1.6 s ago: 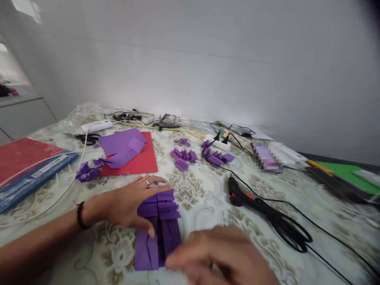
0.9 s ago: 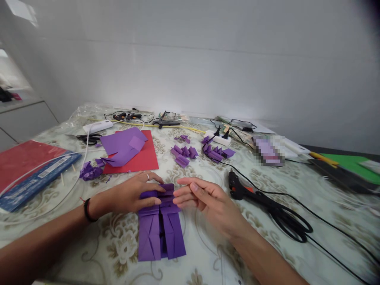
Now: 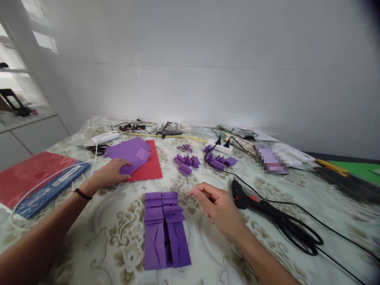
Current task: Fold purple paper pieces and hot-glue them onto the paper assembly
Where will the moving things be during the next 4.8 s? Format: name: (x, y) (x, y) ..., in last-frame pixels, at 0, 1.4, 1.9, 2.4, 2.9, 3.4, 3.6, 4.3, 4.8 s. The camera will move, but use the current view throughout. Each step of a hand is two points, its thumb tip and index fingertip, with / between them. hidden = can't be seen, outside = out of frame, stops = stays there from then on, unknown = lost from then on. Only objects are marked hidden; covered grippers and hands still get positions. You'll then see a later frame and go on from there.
creased purple paper sheet: (134, 161) (182, 191) (177, 185) (173, 197) (173, 196) (186, 204) (186, 205) (178, 210) (179, 206)
left hand: (130, 175)/(131, 168) (154, 186)/(160, 176) (156, 179)/(152, 159) (157, 187)/(161, 182) (159, 189)/(161, 181) (172, 203)/(158, 190) (175, 202)/(165, 175) (173, 207)/(168, 181) (169, 194)/(165, 179)
right hand: (190, 188)/(191, 199) (187, 200)/(196, 202) (188, 200)/(193, 205) (184, 209)/(181, 203) (179, 212)/(179, 207) (178, 205)/(181, 191) (178, 204)/(178, 195) (183, 198)/(193, 219) (187, 194)/(193, 215)

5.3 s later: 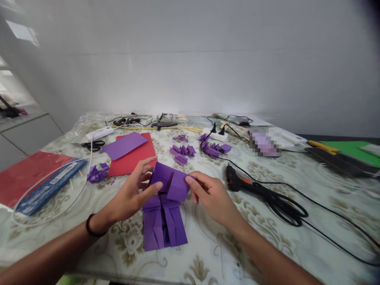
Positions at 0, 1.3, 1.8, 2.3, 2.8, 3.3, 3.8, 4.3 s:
creased purple paper sheet: (170, 182) (165, 169) (168, 171) (163, 166) (165, 166) (169, 165) (179, 154) (179, 163)
left hand: (163, 184)/(159, 159) (145, 157)/(148, 160) (153, 168)/(151, 168) (145, 158)/(139, 148) (145, 157)/(142, 153) (140, 155)/(146, 156) (155, 180)/(151, 164) (150, 186)/(157, 177)
right hand: (185, 177)/(191, 194) (190, 176)/(189, 159) (196, 170)/(194, 156) (186, 180)/(184, 163) (188, 177)/(186, 162) (193, 172)/(190, 160) (200, 166)/(201, 156) (173, 197)/(167, 184)

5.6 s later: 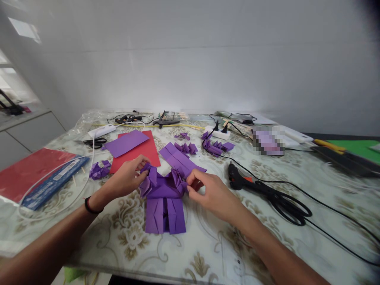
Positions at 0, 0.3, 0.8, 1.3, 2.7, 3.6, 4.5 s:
left hand: (148, 171)/(149, 167) (150, 171)/(151, 165) (159, 176)/(159, 167) (162, 204)/(165, 203) (162, 192)/(167, 184) (157, 179)/(158, 173) (160, 195)/(168, 178)
right hand: (189, 188)/(190, 190) (187, 188)/(188, 190) (183, 188)/(183, 193) (179, 203)/(171, 207) (178, 216)/(176, 215) (169, 207)/(159, 189) (196, 170)/(193, 165)

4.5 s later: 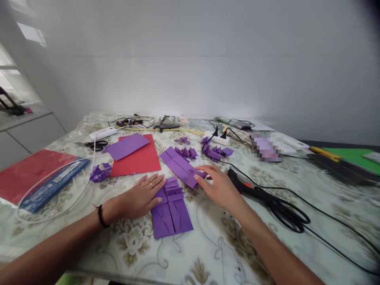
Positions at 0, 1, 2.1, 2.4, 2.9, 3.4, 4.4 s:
pleated purple paper assembly: (170, 207) (159, 211) stops
creased purple paper sheet: (182, 166) (165, 178) (171, 182) (169, 181) (174, 180) (174, 179) (171, 203)
left hand: (161, 199)/(168, 182) (160, 173)/(157, 192) (167, 181)/(170, 193) (174, 186)/(171, 181) (156, 177)/(157, 175) (159, 173)/(159, 178) (156, 177)/(159, 185)
right hand: (196, 175)/(194, 170) (178, 189)/(175, 178) (174, 195)/(175, 172) (185, 184)/(179, 170) (188, 177)/(187, 182) (192, 174)/(202, 187) (198, 177)/(194, 183)

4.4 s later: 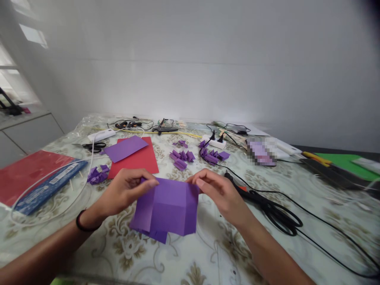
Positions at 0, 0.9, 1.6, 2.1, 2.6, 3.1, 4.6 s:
creased purple paper sheet: (168, 205) (149, 130) (171, 107) (172, 97) (192, 114) (187, 169) (168, 171)
left hand: (153, 179)/(156, 188) (127, 84)/(128, 85) (143, 71)/(144, 75) (140, 75)/(141, 79) (167, 125)/(164, 123) (161, 149)/(179, 134) (175, 148)/(176, 160)
right hand: (195, 180)/(191, 186) (237, 112)/(238, 119) (209, 105)/(211, 112) (200, 101)/(202, 108) (221, 100)/(235, 85) (197, 148)/(198, 139) (184, 150)/(186, 159)

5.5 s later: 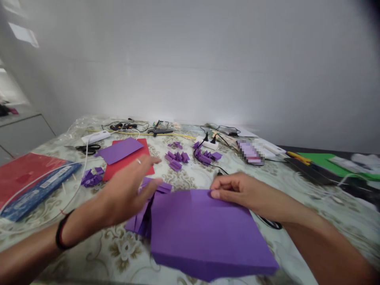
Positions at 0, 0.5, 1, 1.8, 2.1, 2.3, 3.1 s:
pleated purple paper assembly: (143, 212) (139, 198) (126, 194) stops
creased purple paper sheet: (208, 232) (188, 230) (178, 238) (179, 239) (178, 238) (177, 239) (176, 217)
left hand: (161, 180)/(162, 165) (141, 231)/(156, 203) (168, 234)/(174, 208) (168, 234)/(173, 207) (167, 233)/(173, 207) (167, 234)/(173, 208) (177, 256)/(173, 210)
right hand: (205, 196)/(213, 203) (196, 202)/(201, 209) (191, 209)/(190, 207) (197, 217)/(191, 203) (200, 224)/(193, 202) (201, 226)/(193, 204) (200, 226)/(190, 206)

